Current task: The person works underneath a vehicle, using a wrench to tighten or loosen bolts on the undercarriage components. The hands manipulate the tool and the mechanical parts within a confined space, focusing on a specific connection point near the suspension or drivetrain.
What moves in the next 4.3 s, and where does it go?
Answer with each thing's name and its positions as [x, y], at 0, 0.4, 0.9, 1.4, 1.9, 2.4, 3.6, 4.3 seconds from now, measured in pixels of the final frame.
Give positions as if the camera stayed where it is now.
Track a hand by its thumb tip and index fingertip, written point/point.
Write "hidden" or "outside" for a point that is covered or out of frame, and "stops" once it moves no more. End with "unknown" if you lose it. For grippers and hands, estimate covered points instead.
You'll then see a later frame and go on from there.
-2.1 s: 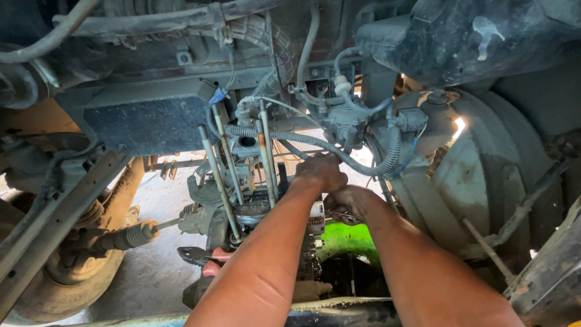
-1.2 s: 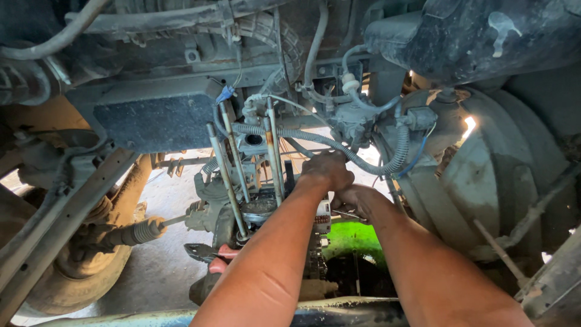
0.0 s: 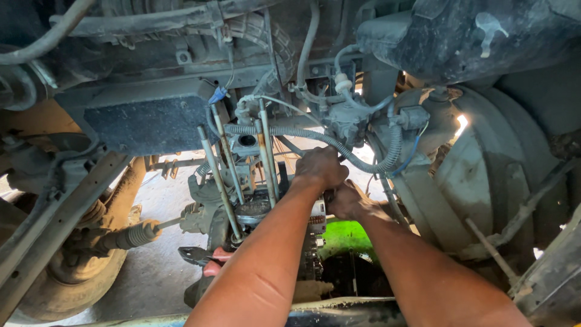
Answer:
small silver wrench: hidden hidden [335, 190] [343, 213] [342, 213] [342, 211] [344, 214] [342, 218]
right hand: [328, 202]/[328, 185] [320, 209]/[318, 192] [329, 199]/[327, 199] [330, 205]/[331, 212] [328, 204]/[332, 210] [327, 205]/[330, 209] [328, 204]/[331, 210] [328, 201]/[335, 193]

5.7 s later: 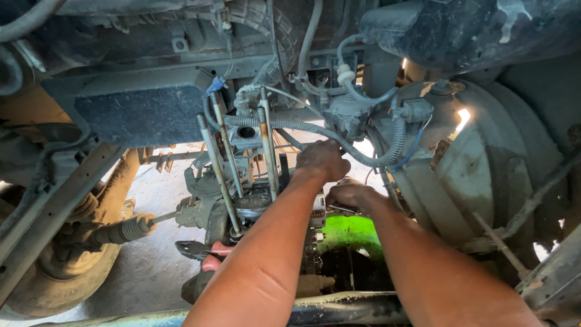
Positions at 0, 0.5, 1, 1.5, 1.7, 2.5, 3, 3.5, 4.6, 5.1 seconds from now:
small silver wrench: [342, 209] [339, 206] [341, 208] [334, 190] [333, 189] hidden hidden [337, 207] [332, 189] [335, 186]
right hand: [328, 204]/[333, 206] [327, 200]/[330, 208] [327, 200]/[330, 207] [325, 202]/[326, 206] [329, 199]/[328, 195] [328, 198]/[327, 187] [328, 194]/[329, 183] [329, 196]/[331, 205] [330, 203]/[330, 199] [327, 195]/[327, 195]

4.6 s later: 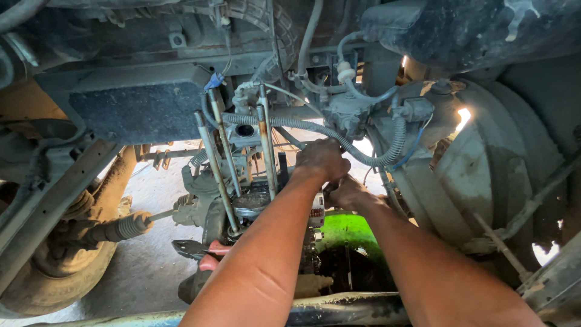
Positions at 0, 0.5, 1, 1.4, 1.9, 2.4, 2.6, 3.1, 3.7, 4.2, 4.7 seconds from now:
small silver wrench: [330, 187] [333, 185] [344, 214] [341, 209] [342, 200] [337, 204] [341, 216] hidden hidden [343, 211] [340, 221]
left hand: [342, 163]/[338, 153] [341, 164]/[337, 153] [341, 163]/[338, 151] [342, 163]/[338, 152] [341, 165]/[337, 153] [341, 163]/[339, 151] [342, 162]/[339, 151] [342, 161]/[339, 151] [346, 152]/[331, 142] stops
right hand: [328, 201]/[329, 197] [325, 194]/[325, 194] [329, 200]/[327, 202] [326, 203]/[329, 209] [323, 199]/[327, 203] [321, 199]/[325, 202] [329, 214]/[321, 201] [327, 209]/[328, 202] [334, 203]/[342, 193] [332, 201]/[333, 209] [328, 212]/[328, 215]

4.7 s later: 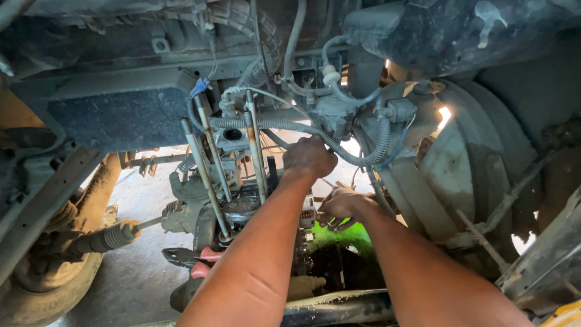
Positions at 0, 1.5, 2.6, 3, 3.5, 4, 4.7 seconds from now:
small silver wrench: [330, 221] [323, 207] hidden hidden hidden hidden hidden
right hand: [318, 212]/[318, 216] [315, 197]/[316, 204] [312, 200]/[314, 205] [313, 197]/[316, 202] [312, 198]/[312, 203] [313, 200]/[314, 204] [315, 199]/[317, 202]

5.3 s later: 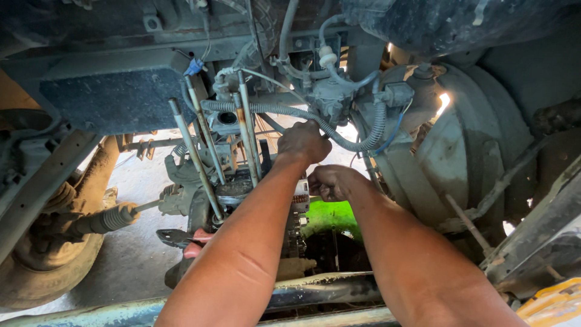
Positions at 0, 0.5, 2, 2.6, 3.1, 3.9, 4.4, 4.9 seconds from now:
left hand: [327, 139]/[316, 130] [328, 140]/[317, 130] [339, 151]/[329, 162] [330, 150]/[326, 166] stops
right hand: [308, 181]/[309, 186] [311, 185]/[311, 185] [309, 181]/[310, 176] [316, 175]/[317, 178] [321, 179]/[318, 174] [316, 176]/[317, 175] [318, 173]/[321, 172] [321, 174]/[319, 177]

